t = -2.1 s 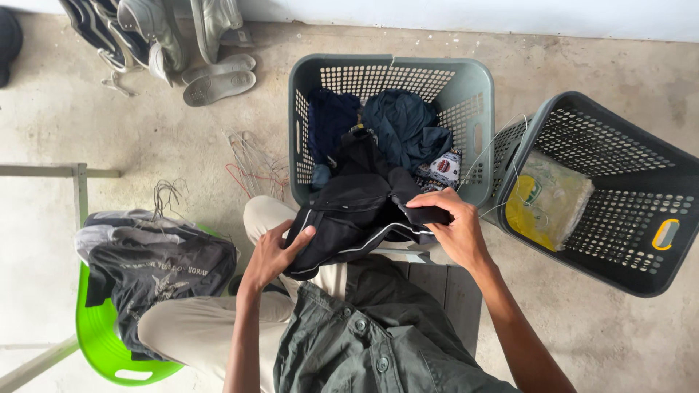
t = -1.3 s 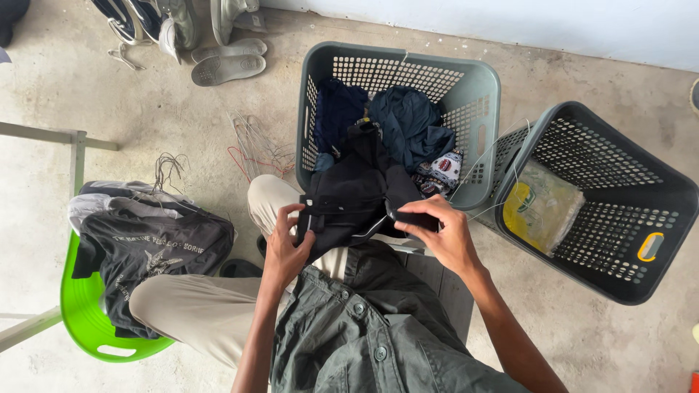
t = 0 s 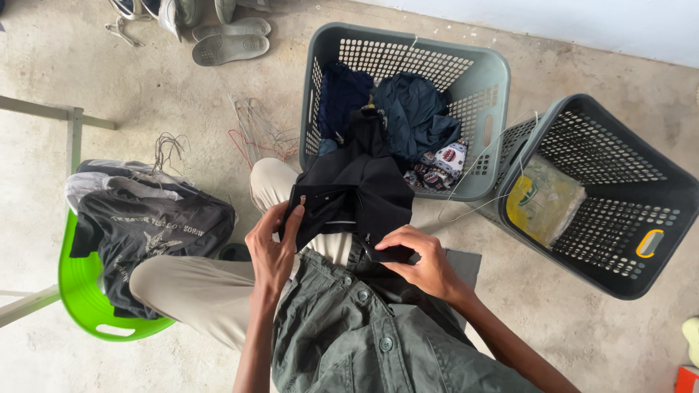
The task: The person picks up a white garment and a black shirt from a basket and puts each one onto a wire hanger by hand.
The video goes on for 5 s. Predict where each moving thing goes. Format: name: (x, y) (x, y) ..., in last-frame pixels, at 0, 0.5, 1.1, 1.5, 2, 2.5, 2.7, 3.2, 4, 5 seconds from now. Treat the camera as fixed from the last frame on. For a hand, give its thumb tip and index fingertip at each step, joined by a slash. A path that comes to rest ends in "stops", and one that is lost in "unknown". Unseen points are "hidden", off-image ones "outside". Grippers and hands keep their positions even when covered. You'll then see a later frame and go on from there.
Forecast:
black trousers: (356, 186) (350, 186) (347, 188) (351, 186) (351, 185) (356, 182) (357, 184) (353, 185) (353, 191) (328, 163)
left hand: (298, 211)/(291, 202) (281, 210)/(274, 209) (273, 208)/(274, 212) (277, 209)/(281, 213) (293, 210)/(293, 214) (310, 211)/(309, 214) (313, 214)/(311, 212) (331, 215)/(329, 195) (346, 163)/(348, 144) (281, 144)/(271, 133)
right hand: (385, 263)/(381, 249) (355, 236)/(357, 227) (357, 264)/(365, 234) (379, 258)/(374, 246) (383, 237)/(381, 224) (384, 231)/(379, 219) (370, 253)/(366, 231) (370, 212)/(366, 199) (371, 173)/(375, 138) (395, 125)/(392, 121)

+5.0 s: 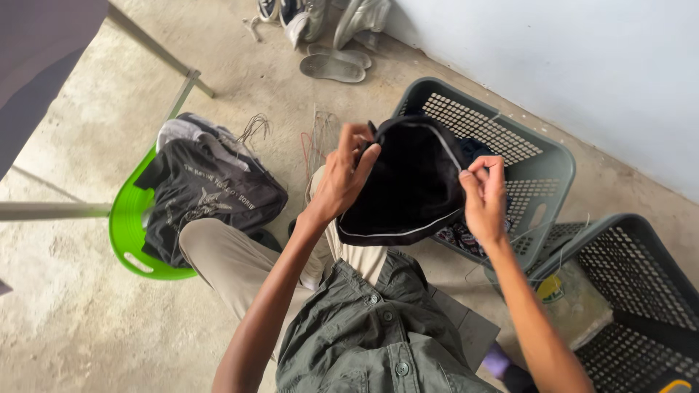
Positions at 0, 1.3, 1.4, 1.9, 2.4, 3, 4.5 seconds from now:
black trousers: (402, 183) (381, 211) (382, 209) (376, 205) (368, 200) (371, 219) (390, 140)
left hand: (378, 152)/(373, 141) (323, 218)/(330, 210) (320, 215)/(327, 203) (308, 215)/(323, 204) (289, 214)/(295, 196) (302, 258)/(304, 231) (401, 179)/(384, 139)
right hand: (465, 175)/(465, 171) (420, 213)/(414, 193) (428, 211)/(415, 195) (448, 202)/(437, 191) (472, 210)/(442, 203) (445, 255)/(435, 221) (425, 155)/(409, 140)

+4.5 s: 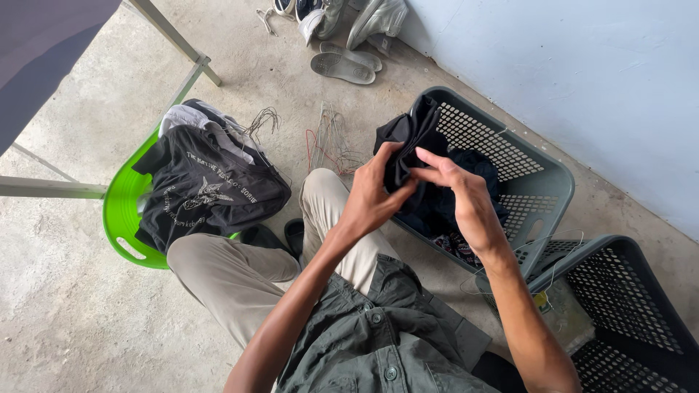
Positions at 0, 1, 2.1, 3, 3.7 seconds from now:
black trousers: (410, 147) (407, 181) (351, 196) (344, 202) (406, 121)
left hand: (416, 186)/(403, 146) (399, 235)/(385, 136) (324, 194)/(313, 172) (306, 202)/(291, 181) (359, 98)/(339, 62)
right hand: (446, 165)/(428, 149) (411, 184)/(411, 154) (396, 223)/(399, 218) (393, 205)/(388, 210) (524, 114)/(524, 113)

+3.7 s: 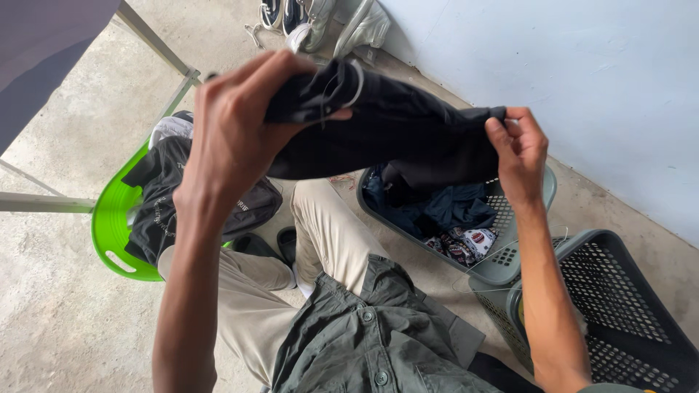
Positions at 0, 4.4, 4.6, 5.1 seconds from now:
black trousers: (382, 129) (331, 89) (331, 90) (321, 90)
left hand: (335, 108)/(313, 75) outside outside outside
right hand: (494, 119)/(494, 118) (422, 188)/(423, 180) (422, 186)/(426, 193) (441, 192)/(446, 185)

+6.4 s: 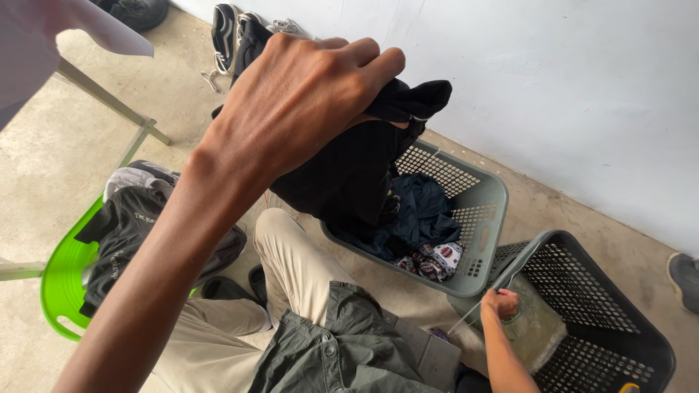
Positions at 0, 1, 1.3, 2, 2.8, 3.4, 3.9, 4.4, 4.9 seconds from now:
black trousers: (349, 169) (337, 178) (333, 181) (330, 196) (324, 199) (321, 194) (324, 213) (311, 208) (324, 209)
wire hanger: (494, 295) (502, 297) (519, 223) (391, 189) (324, 166) (295, 187) (275, 190) (279, 173) (282, 175)
left hand: (376, 84)/(372, 64) (386, 112)/(360, 83) (372, 106)/(355, 91) (367, 125)/(353, 105) (332, 91)/(322, 86) (327, 133)/(298, 113) (303, 160)/(301, 137) (304, 223)/(264, 209) (320, 229)/(316, 243)
right hand: (493, 285)/(501, 288) (505, 271)/(510, 270) (518, 195)/(517, 208) (366, 184)/(354, 160) (332, 170)/(323, 165) (300, 182)/(299, 189) (279, 179)/(275, 183) (282, 158)/(284, 169) (282, 170)/(282, 168)

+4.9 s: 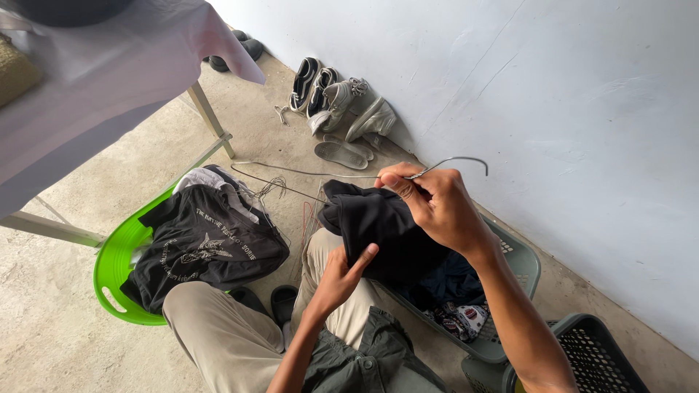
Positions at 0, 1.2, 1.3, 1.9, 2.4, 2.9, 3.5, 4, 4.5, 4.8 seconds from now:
black trousers: (382, 229) (402, 230) (402, 223) (394, 219) (396, 217) (399, 229) (402, 220) (397, 195) (388, 217) (395, 199)
wire hanger: (382, 186) (421, 164) (420, 160) (421, 168) (420, 167) (407, 175) (428, 150) (425, 125) (423, 138) (443, 108)
left hand: (377, 245)/(366, 259) (370, 202)/(341, 187) (376, 203)/(354, 194) (374, 150)/(368, 144) (378, 161)/(355, 132) (375, 187)/(357, 164) (389, 218)/(354, 195) (384, 143)/(374, 168) (377, 165)/(352, 199) (375, 179)/(364, 179)
right hand: (387, 181)/(380, 181) (433, 149)/(423, 153) (433, 146)/(423, 150) (433, 161)/(421, 166) (432, 164)/(420, 165) (414, 165)/(405, 165) (431, 127)/(423, 130) (434, 110)/(422, 117) (431, 114)/(420, 125) (455, 72)/(440, 85)

